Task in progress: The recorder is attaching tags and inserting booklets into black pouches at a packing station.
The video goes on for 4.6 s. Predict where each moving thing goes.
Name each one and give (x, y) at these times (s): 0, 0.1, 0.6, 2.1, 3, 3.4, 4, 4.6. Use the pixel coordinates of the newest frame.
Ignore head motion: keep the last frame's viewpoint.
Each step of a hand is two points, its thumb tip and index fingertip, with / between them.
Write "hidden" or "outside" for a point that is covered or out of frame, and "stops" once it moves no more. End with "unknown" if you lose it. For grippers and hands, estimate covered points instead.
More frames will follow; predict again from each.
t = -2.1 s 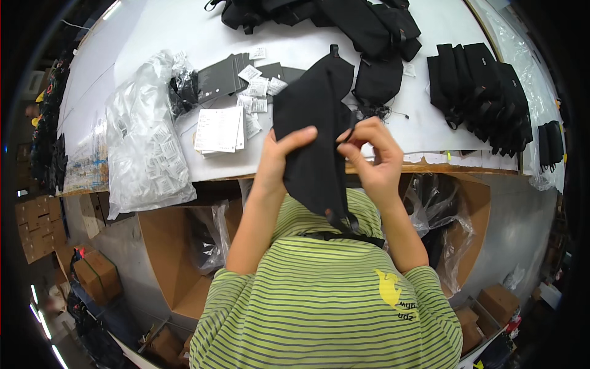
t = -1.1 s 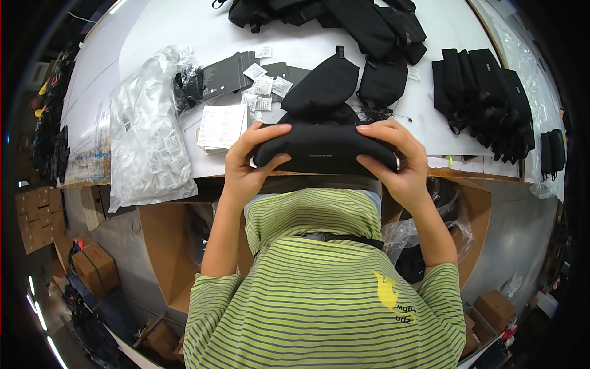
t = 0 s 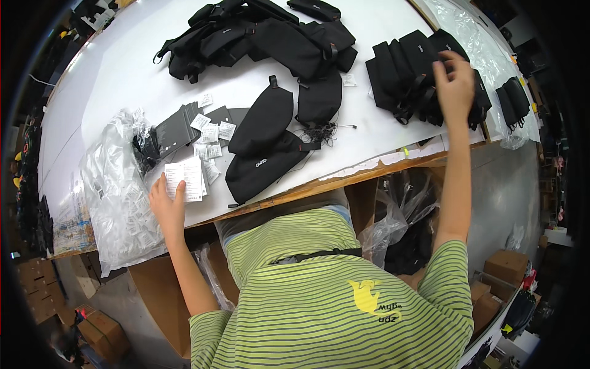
black and white tag cards: (183, 179) (183, 179) (176, 179) (198, 191) (230, 187) (229, 186) (257, 200) (258, 201)
thin black tag string: hidden hidden hidden (356, 101) (356, 95) (367, 81) (268, 168) (269, 176)
left hand: (183, 182)/(163, 174) (181, 180)/(163, 175) (174, 179)/(166, 173) (216, 191)/(208, 178) (247, 191)/(240, 176) (247, 189)/(241, 177) (266, 184)/(256, 188) (270, 193)/(260, 191)
right hand: (436, 70)/(443, 62) (388, 102)/(391, 98) (346, 135)/(351, 134) (362, 66)/(354, 63) (371, 63)/(377, 40) (372, 61)/(392, 35) (270, 164)/(274, 127) (268, 177)/(272, 151)

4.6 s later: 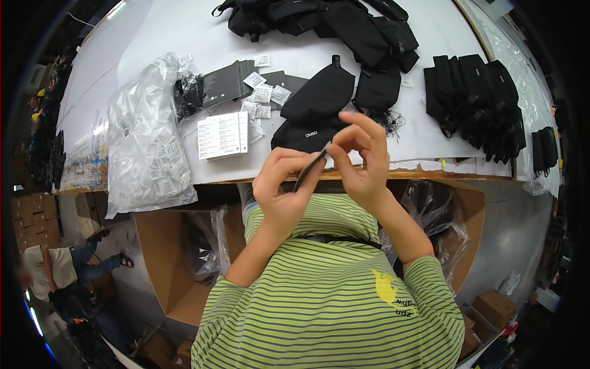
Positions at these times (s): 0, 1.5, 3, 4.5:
black zip pouch: (306, 135) (299, 149) (292, 155) (295, 158)
black and white tag cards: (311, 169) (362, 159) (317, 203) (336, 188)
thin black tag string: (329, 146) (348, 173) (310, 184) (333, 207)
left hand: (322, 164)/(314, 159) (339, 185)/(341, 177) (282, 187)/(283, 187) (331, 215)/(327, 206)
right hand: (327, 147)/(339, 122) (356, 177)/(357, 173) (333, 190)/(335, 181) (340, 198)/(337, 197)

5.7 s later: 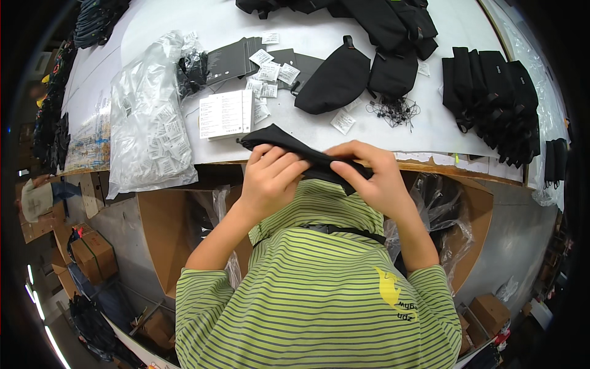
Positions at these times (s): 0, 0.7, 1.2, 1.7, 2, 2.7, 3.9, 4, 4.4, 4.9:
black zip pouch: (307, 159) (268, 141) (303, 177) (322, 170) (338, 177) (340, 175) (334, 163) (336, 163) (326, 155) (327, 158)
black and white tag cards: (348, 186) (394, 153) (400, 120) (365, 145) hidden hidden hidden hidden hidden hidden
left hand: (297, 170)/(303, 162) (257, 154)/(253, 147) (298, 190)/(291, 175) (310, 188)/(310, 174) (331, 191)/(336, 180) (342, 122)/(340, 114) (338, 155)/(337, 143) (339, 154)/(337, 143) (324, 139)/(326, 131) (328, 137)/(326, 130)
right hand: (337, 170)/(336, 149) (384, 167)/(385, 159) (408, 110)/(397, 116) (360, 145)/(377, 159) (349, 195)/(361, 185) (362, 197)/(370, 187) (371, 119)/(371, 105) (374, 119)/(379, 109) (379, 114)/(382, 106) (366, 127)/(367, 121)

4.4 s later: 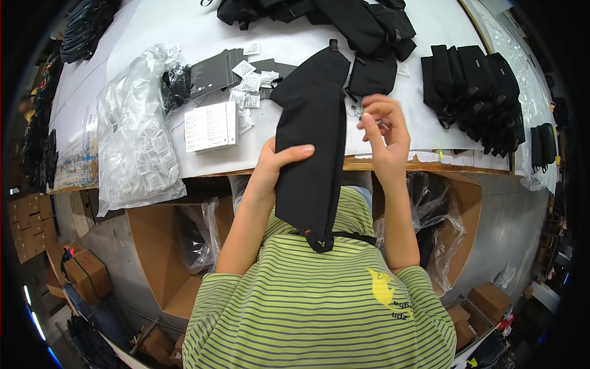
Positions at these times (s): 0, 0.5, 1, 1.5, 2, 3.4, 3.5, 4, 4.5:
black zip pouch: (311, 161) (310, 164) (278, 138) (306, 158) (307, 156) (505, 71) stops
black and white tag cards: (210, 126) (210, 126) (210, 126) (210, 126) (210, 126) (210, 126) (210, 126) (183, 132) (214, 134)
thin black tag string: hidden hidden hidden hidden hidden hidden hidden (406, 97) (430, 67)
left hand: (307, 147)/(308, 138) (310, 144)/(309, 137) (266, 116)/(271, 111) (272, 146)/(246, 111) (272, 143)/(267, 128) (195, 132)/(176, 128) (190, 131)/(174, 131) (175, 136)/(166, 128) (231, 132)/(214, 120)
right hand: (359, 118)/(362, 110) (348, 131)/(348, 125) (325, 177)/(323, 159) (343, 161)/(348, 125) (359, 153)/(357, 133) (428, 102)/(432, 93) (398, 122)/(402, 116) (414, 99)/(415, 100) (456, 41)/(454, 25)

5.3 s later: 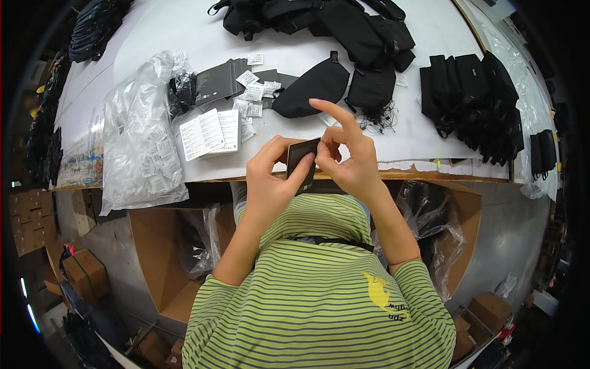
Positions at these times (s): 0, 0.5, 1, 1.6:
black and white tag cards: (301, 164) (306, 181) (329, 179) (351, 171)
thin black tag string: (319, 148) (320, 156) (335, 152) (362, 160)
left hand: (310, 158)/(306, 147) (309, 155)/(314, 154) (330, 142)/(326, 139) (281, 107)/(296, 94)
right hand: (321, 152)/(317, 101) (324, 160)/(328, 154) (342, 162)/(340, 165) (363, 169)/(360, 172)

